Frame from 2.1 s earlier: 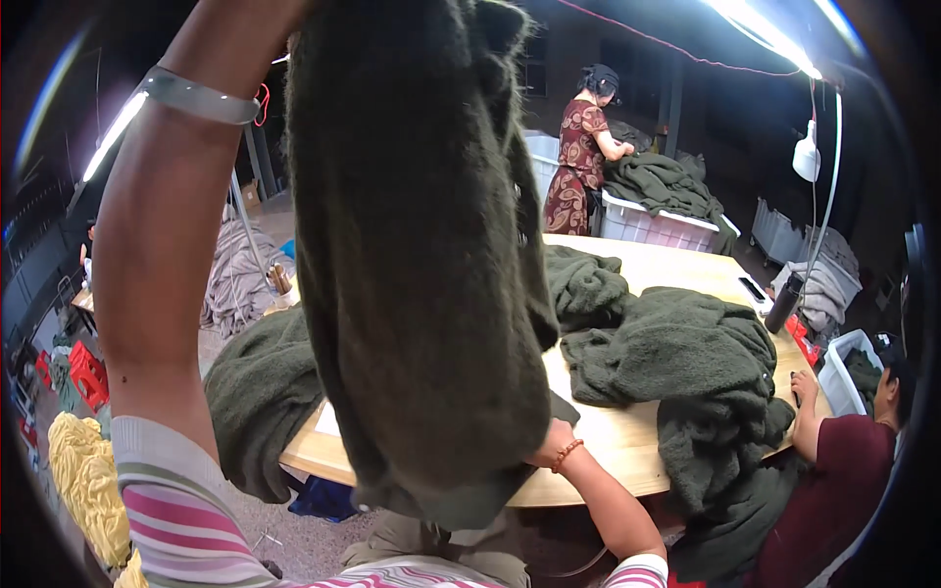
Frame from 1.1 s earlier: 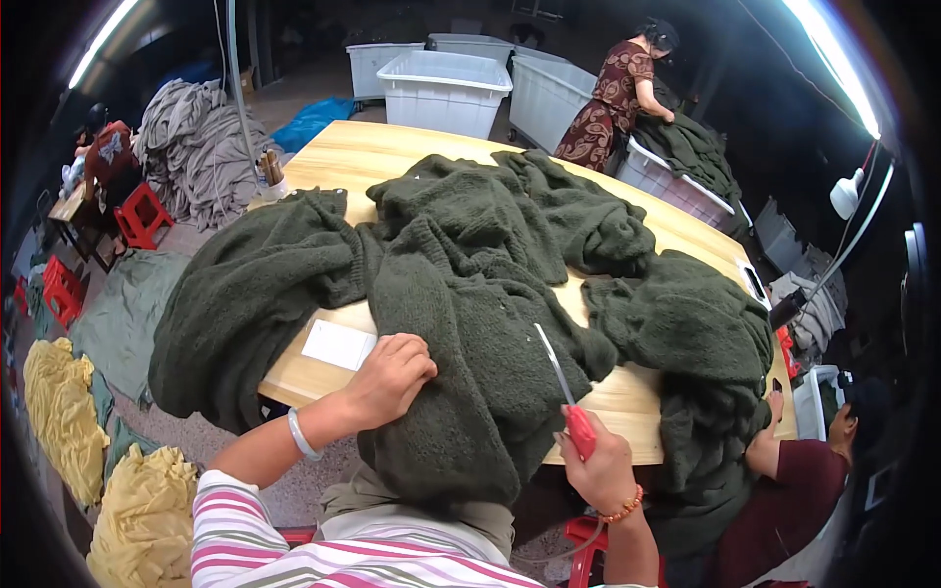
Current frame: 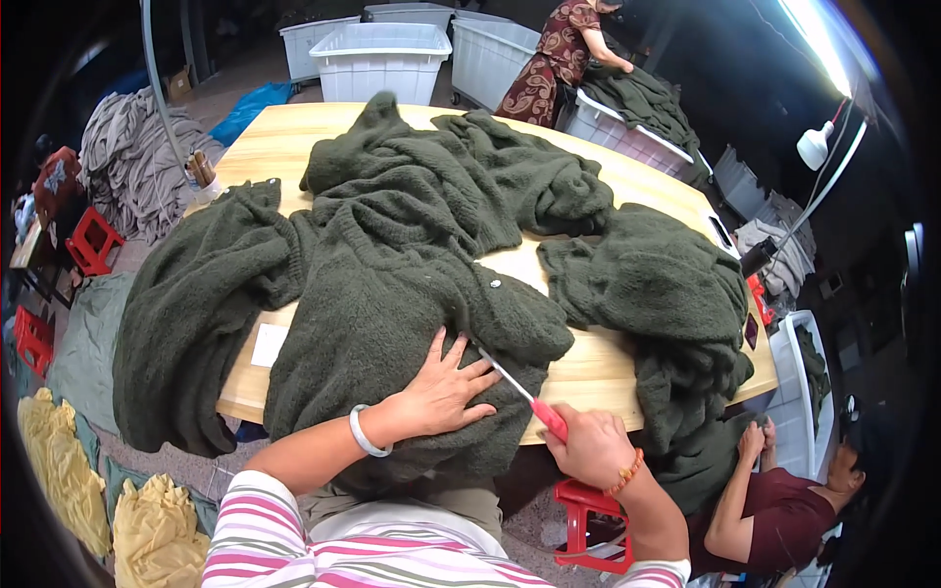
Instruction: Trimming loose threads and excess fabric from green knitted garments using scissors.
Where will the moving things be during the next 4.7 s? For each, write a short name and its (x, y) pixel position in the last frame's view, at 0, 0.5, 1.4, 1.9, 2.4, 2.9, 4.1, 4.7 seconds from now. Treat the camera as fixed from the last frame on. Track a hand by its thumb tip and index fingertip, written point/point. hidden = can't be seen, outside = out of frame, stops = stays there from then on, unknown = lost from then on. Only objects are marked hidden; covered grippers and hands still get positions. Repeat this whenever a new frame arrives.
red-handled corded tool with metal tip: (537, 406) (538, 411) (524, 399) (502, 398) (521, 393) (480, 387) (471, 416) (514, 424)
dark green knitted garment: (397, 353) (397, 353) (406, 363) (399, 365) (399, 368) (399, 371) (385, 376) (402, 371)
left hand: (493, 410)/(496, 371) (490, 411)/(496, 373) (451, 312)/(449, 304) (434, 305)/(444, 296) (416, 284)/(410, 267) (376, 271)/(384, 267) (352, 341)/(358, 316) (424, 328)/(423, 330)
right hand: (543, 434)/(551, 417) (552, 439)/(562, 428) (535, 427)/(540, 409) (517, 424)/(521, 408) (529, 424)/(533, 403) (490, 420)/(496, 396) (479, 446)/(479, 418) (525, 455)/(530, 434)

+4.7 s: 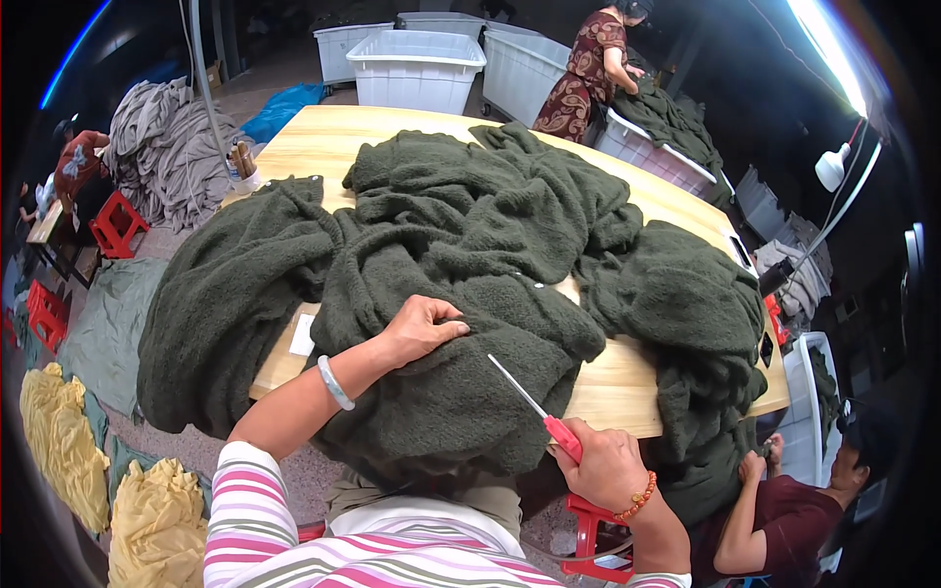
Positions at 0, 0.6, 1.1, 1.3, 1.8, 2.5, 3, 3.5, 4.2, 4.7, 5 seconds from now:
red-handled corded tool with metal tip: (548, 420) (532, 407) (495, 404) (474, 401) (452, 413) (439, 429) (439, 437) (509, 416) (360, 467) (727, 215) (768, 295)
dark green knitted garment: (441, 367) (427, 367) (417, 360) (412, 359) (418, 360) (426, 368) (435, 363) (442, 364) (267, 243) (610, 198) (711, 269)
left hand: (466, 327)/(464, 330) (380, 311)/(381, 316) (349, 312)/(355, 318) (354, 322)/(359, 325) (363, 355)/(364, 352) (355, 350)/(363, 352) (359, 343)/(369, 337) (408, 264)/(414, 228) unknown
right hand: (557, 450)/(562, 431) (535, 438)/(540, 417) (504, 435)/(505, 410) (485, 429)/(486, 403) (471, 439)/(472, 416) (462, 452)/(466, 433) (467, 455)/(470, 437) (516, 437)/(519, 418) (405, 485)/(389, 447) (705, 240)/(713, 238) (747, 299)/(749, 309)

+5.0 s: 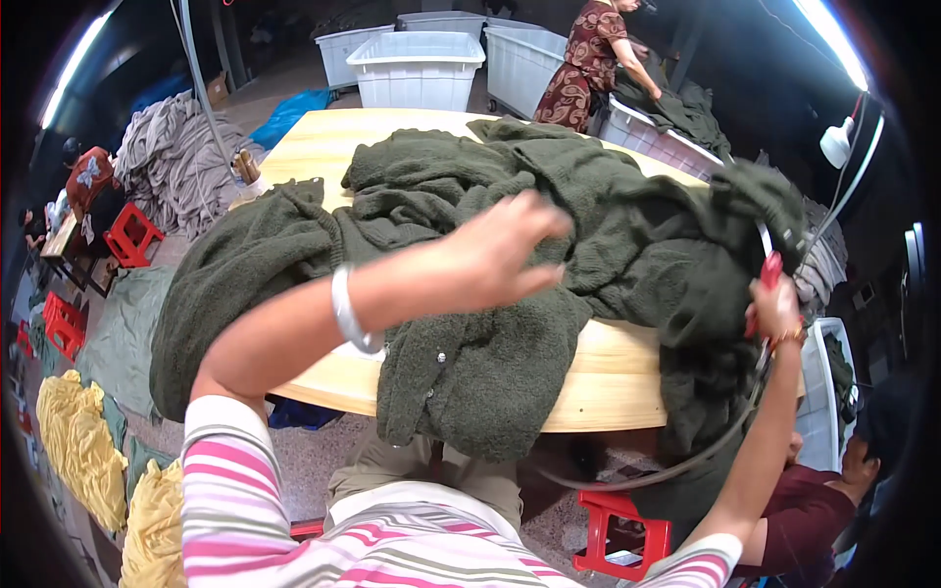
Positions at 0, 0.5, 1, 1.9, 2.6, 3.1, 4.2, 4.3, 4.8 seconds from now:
red-handled corded tool with metal tip: (770, 268) (622, 370) (527, 419) (521, 404) (469, 433) (461, 424) (472, 457) (473, 461) hidden
dark green knitted garment: (706, 243) (683, 261) stops
dark green knitted cardigan with buttons: (485, 367) (471, 355) (468, 358) (464, 357) (462, 351) (456, 355) (463, 356) stops
left hand: (541, 273)/(548, 220) (394, 331)/(403, 320) (429, 367)/(413, 323) (418, 298)/(421, 293) (391, 358)/(393, 354) (389, 361)/(391, 359) (386, 386)/(395, 389) (387, 403)/(391, 396) (405, 431)/(410, 426)
right hand: (748, 273)/(750, 284) (613, 394)/(619, 367) (526, 447)/(531, 419) (521, 434)/(522, 402) (478, 456)/(478, 427) (471, 451)/(471, 425) (479, 485)/(479, 462) (483, 482)/(482, 459) unknown

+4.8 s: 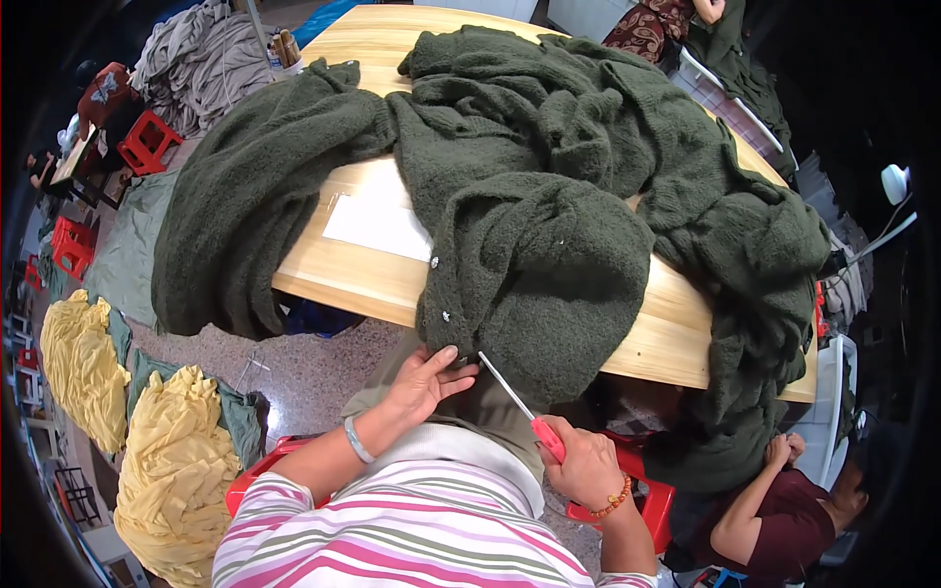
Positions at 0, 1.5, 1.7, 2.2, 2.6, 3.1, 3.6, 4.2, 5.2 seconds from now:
red-handled corded tool with metal tip: hidden (631, 375) (625, 381) (647, 380) (682, 354) (629, 290) (500, 142) hidden (752, 341)
dark green knitted cardigan with buttons: (532, 279) (446, 278) (470, 285) (599, 209) (557, 12) (414, 204) (412, 211) (583, 84) (551, 312)
left hand: (450, 351)/(454, 344) (272, 237)/(262, 234) (451, 246)/(452, 188) (654, 115)/(679, 99) unknown

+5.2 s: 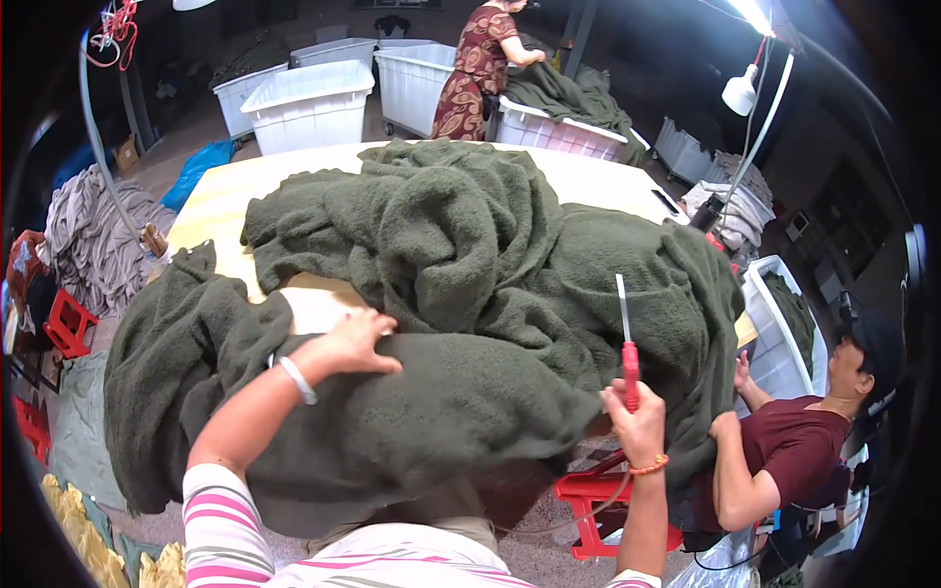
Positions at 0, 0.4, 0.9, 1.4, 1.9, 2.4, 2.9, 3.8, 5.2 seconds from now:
red-handled corded tool with metal tip: (629, 351) (531, 307) (652, 208) (579, 368) (514, 340) (592, 384) (538, 480) (517, 494) (544, 459)
dark green knitted cardigan with buttons: (419, 419) (443, 421) (397, 238) (391, 383) (412, 385) (417, 381) (406, 394) (408, 390) (396, 370)
left hand: (392, 368)/(386, 325) (384, 409)/(384, 386) (250, 256)/(254, 223) (365, 449)/(347, 414) (412, 385)/(420, 343) (420, 417)/(425, 398) (431, 436)/(439, 434) (455, 419)/(454, 404) (485, 389)/(492, 388)
right hand: (607, 393)/(616, 386) (518, 357)/(541, 332) (622, 257)/(625, 258) (573, 402)/(577, 411) (512, 390)/(527, 366) (583, 410)/(602, 409) (548, 498)/(548, 482) (526, 519)/(528, 500) (549, 490)/(556, 468)

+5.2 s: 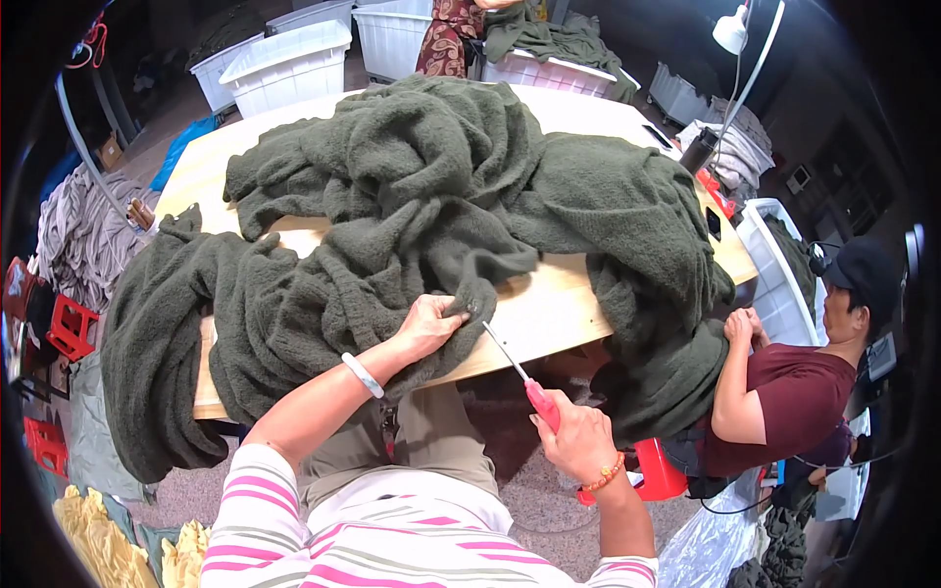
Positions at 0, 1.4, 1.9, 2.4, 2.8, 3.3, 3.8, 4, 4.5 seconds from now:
red-handled corded tool with metal tip: (531, 385) (507, 409) (495, 413) (506, 411) (521, 415) (488, 431) (511, 410) (504, 411) (473, 371)
dark green knitted cardigan with buttons: (375, 301) (362, 312) (359, 311) (362, 310) (353, 317) (348, 321) (335, 324) (347, 313) (187, 321)
left hand: (467, 315)/(475, 315) (448, 308)/(453, 312) (452, 308)/(462, 311) (449, 294)/(462, 303) (425, 326)/(425, 301) (398, 384)/(404, 364) (329, 284)/(333, 263) (351, 282)/(340, 230) (103, 274)/(107, 218)
right hand: (538, 420)/(544, 396) (514, 440)/(523, 419) (506, 444)/(512, 423) (514, 442)/(517, 421) (527, 443)/(528, 421) (503, 455)/(505, 437) (518, 437)/(518, 419) (505, 438)/(504, 416) (480, 398)/(483, 377)

